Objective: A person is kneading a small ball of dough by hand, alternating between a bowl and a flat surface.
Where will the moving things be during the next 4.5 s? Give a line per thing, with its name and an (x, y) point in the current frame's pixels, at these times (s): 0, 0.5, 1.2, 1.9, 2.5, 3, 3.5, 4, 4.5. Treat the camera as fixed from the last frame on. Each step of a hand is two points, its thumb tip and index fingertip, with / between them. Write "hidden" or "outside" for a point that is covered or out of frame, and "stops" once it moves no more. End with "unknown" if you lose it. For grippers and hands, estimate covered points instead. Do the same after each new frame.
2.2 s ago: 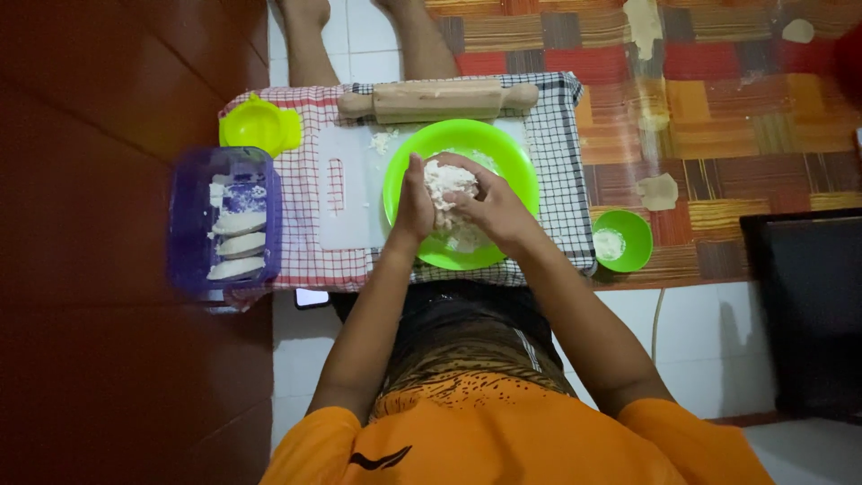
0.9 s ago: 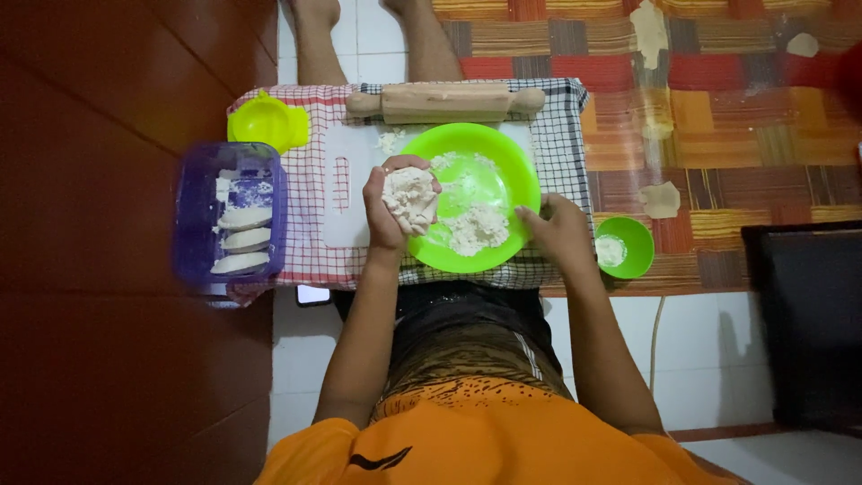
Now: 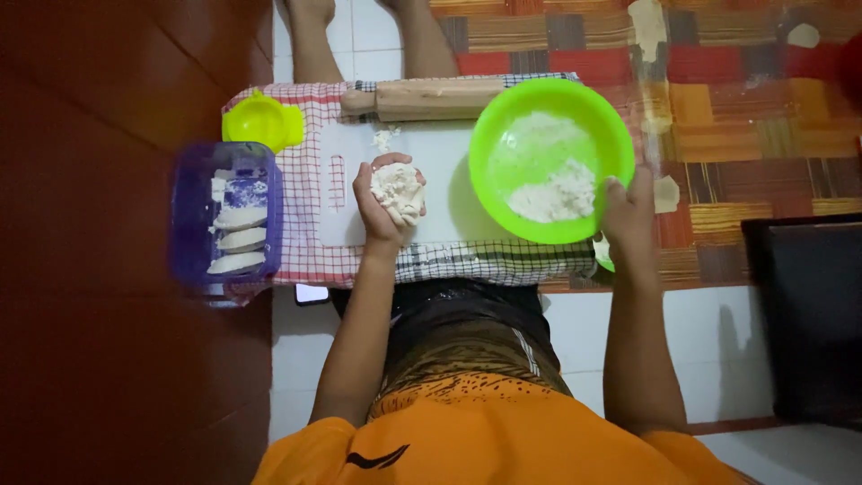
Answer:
white dough ball: (397, 191) (400, 192) (400, 196) (398, 193) (412, 190) (410, 198) (425, 204) (435, 205) (471, 186)
large green plastic bowl: (551, 160) (523, 174) (540, 170) (619, 144) (598, 148) stops
left hand: (358, 163)/(402, 156) (362, 164)/(405, 157) (357, 169)/(404, 162) (357, 165)/(406, 159) (347, 161)/(420, 150) (382, 168)/(419, 170) (407, 187)/(426, 190) (399, 171)/(450, 189) (423, 188)/(418, 171)
right hand: (619, 177)/(618, 170) (592, 175)/(590, 174) (599, 175)/(607, 179) (629, 157)/(649, 155) (481, 172)/(491, 142) (398, 195)/(395, 179) (412, 186)/(423, 203) (413, 191)/(430, 209) (496, 141)/(479, 169)

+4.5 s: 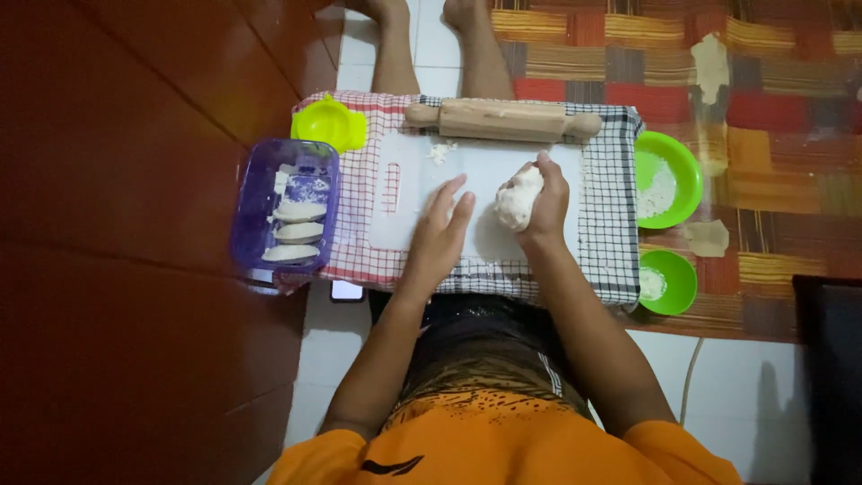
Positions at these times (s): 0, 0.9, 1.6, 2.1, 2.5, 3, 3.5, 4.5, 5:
white dough ball: (517, 198) (498, 204) (484, 205) (516, 197) (481, 180) (487, 187) (482, 189) (471, 190) (473, 198)
left hand: (474, 194)/(467, 178) (365, 211)/(383, 210) (299, 218)/(319, 209) (457, 180)/(452, 160) (488, 179)/(478, 174) (489, 186)/(484, 159) (495, 182)/(488, 164) (478, 179)/(468, 152) (466, 172)/(482, 166)
right hand: (548, 155)/(527, 182) (515, 158)/(499, 186) (503, 160)/(483, 190) (550, 159)/(522, 178) (524, 163)/(499, 149) (505, 178)/(486, 162) (484, 189)/(482, 164) (485, 193)/(474, 160) (470, 211)/(472, 171)

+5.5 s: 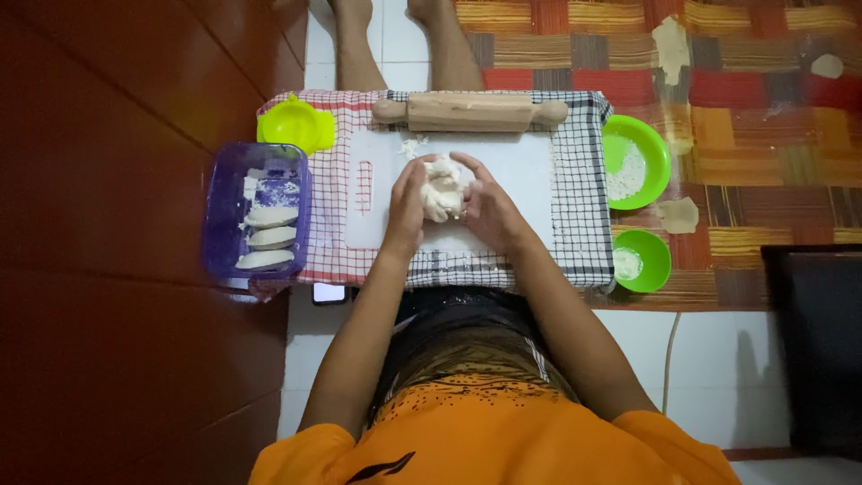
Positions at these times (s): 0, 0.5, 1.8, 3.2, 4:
white dough ball: (443, 189) (440, 199) (435, 203) (429, 179) (436, 169)
left hand: (425, 163)/(441, 154) (440, 179)/(453, 169) (429, 172)/(440, 170) (428, 155)/(435, 152) (402, 145)/(437, 138)
right hand: (467, 182)/(450, 148) (441, 203)/(440, 201) (440, 238)/(437, 180) (433, 200)/(430, 186) (434, 192)/(432, 171)

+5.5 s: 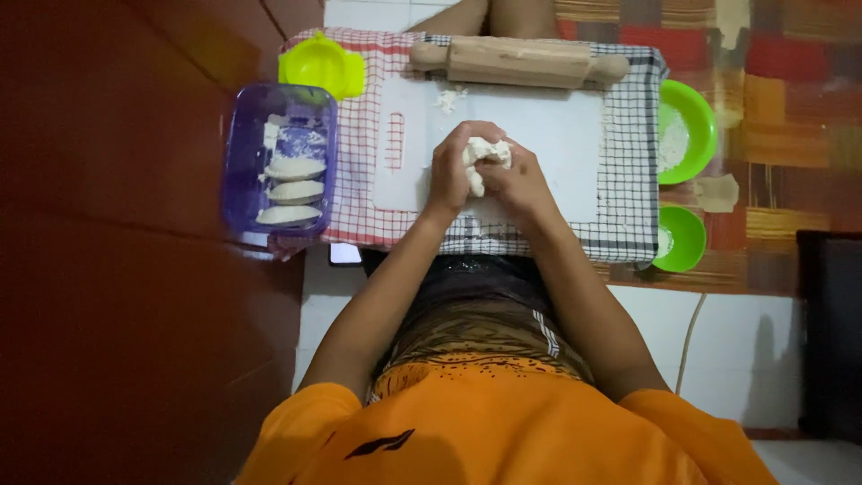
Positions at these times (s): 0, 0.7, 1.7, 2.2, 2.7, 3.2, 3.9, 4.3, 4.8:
white dough ball: (483, 162) (457, 158) (463, 159) (462, 157) (448, 145) (447, 143) (449, 149) stops
left hand: (464, 127)/(500, 139) (420, 115)/(460, 123) (430, 116)/(464, 118) (426, 113)/(453, 114) (404, 117)/(433, 109) (404, 116)/(433, 107) (408, 117)/(437, 108) (410, 116)/(438, 108) (413, 121)/(442, 116)
right hand: (476, 169)/(476, 152) (491, 183)/(479, 131) (470, 202)/(478, 139) (461, 189)/(478, 132) (520, 166)/(506, 118) (499, 197)/(501, 171) (491, 195)/(484, 190) (481, 163)/(480, 150) (455, 163)/(461, 107)

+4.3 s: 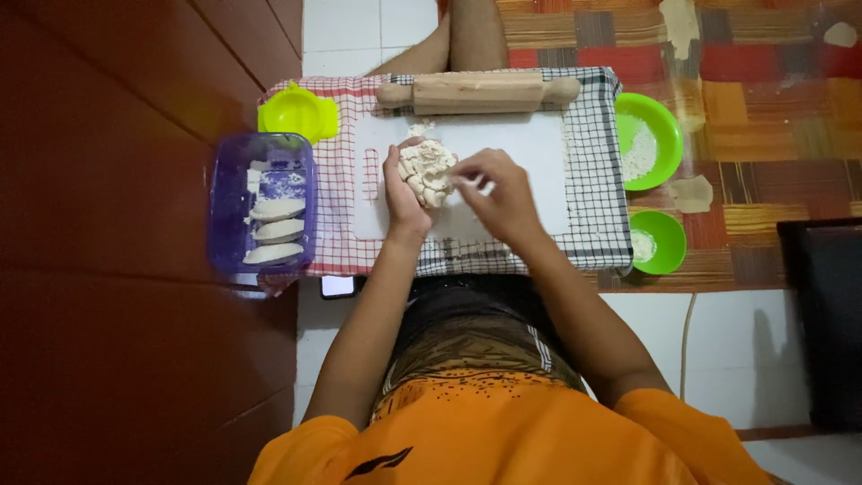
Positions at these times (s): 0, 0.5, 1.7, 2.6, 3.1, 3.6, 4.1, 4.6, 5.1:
white dough ball: (427, 172) (425, 175) (451, 171) (447, 167) (447, 166) (448, 171) (444, 168) (442, 176) (437, 172)
left hand: (386, 146)/(413, 136) (389, 150)/(417, 143) (421, 132)/(452, 136) (417, 140)/(447, 140) (420, 148)/(439, 150) (413, 149)/(438, 147) (421, 155)/(448, 150) (413, 156)/(436, 154) (414, 143)/(445, 149)
right hand: (456, 184)/(453, 172) (432, 187)/(431, 134) (441, 179)/(442, 130) (442, 197)/(458, 126) (442, 176)/(452, 135) (451, 187)/(457, 124) (434, 172)/(445, 133) (463, 139)/(457, 116) (434, 156)/(423, 160)

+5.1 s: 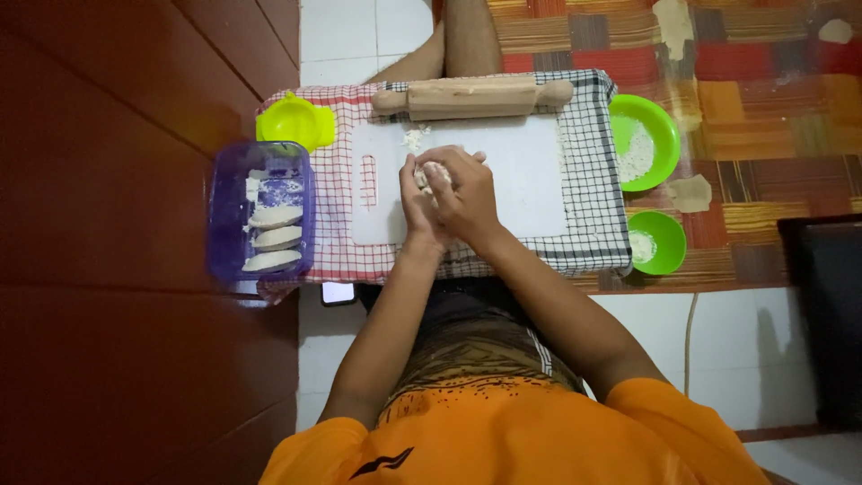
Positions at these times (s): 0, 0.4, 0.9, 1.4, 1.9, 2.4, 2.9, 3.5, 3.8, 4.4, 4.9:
white dough ball: (432, 179) (431, 194) (436, 188) (442, 191) (453, 179) (461, 186) (455, 187) (454, 186) (466, 160) (443, 181) (458, 187)
left hand: (409, 151)/(440, 157) (420, 174)/(437, 174) (418, 170)/(442, 173) (429, 172)/(441, 172) (425, 162)/(450, 164) (438, 152)/(450, 186) (426, 136)/(429, 122) (401, 130)/(446, 141) (425, 153)/(443, 140) (420, 157)/(444, 161) (437, 153)/(451, 162)
right hand: (428, 164)/(419, 168) (424, 169)/(435, 201) (440, 164)/(430, 175) (447, 151)/(451, 193) (495, 134)/(468, 160) (497, 138)/(472, 180) (463, 151)/(425, 135) (478, 134)/(466, 172) (510, 125)/(492, 145) (461, 141)/(452, 176) (475, 143)/(447, 109)

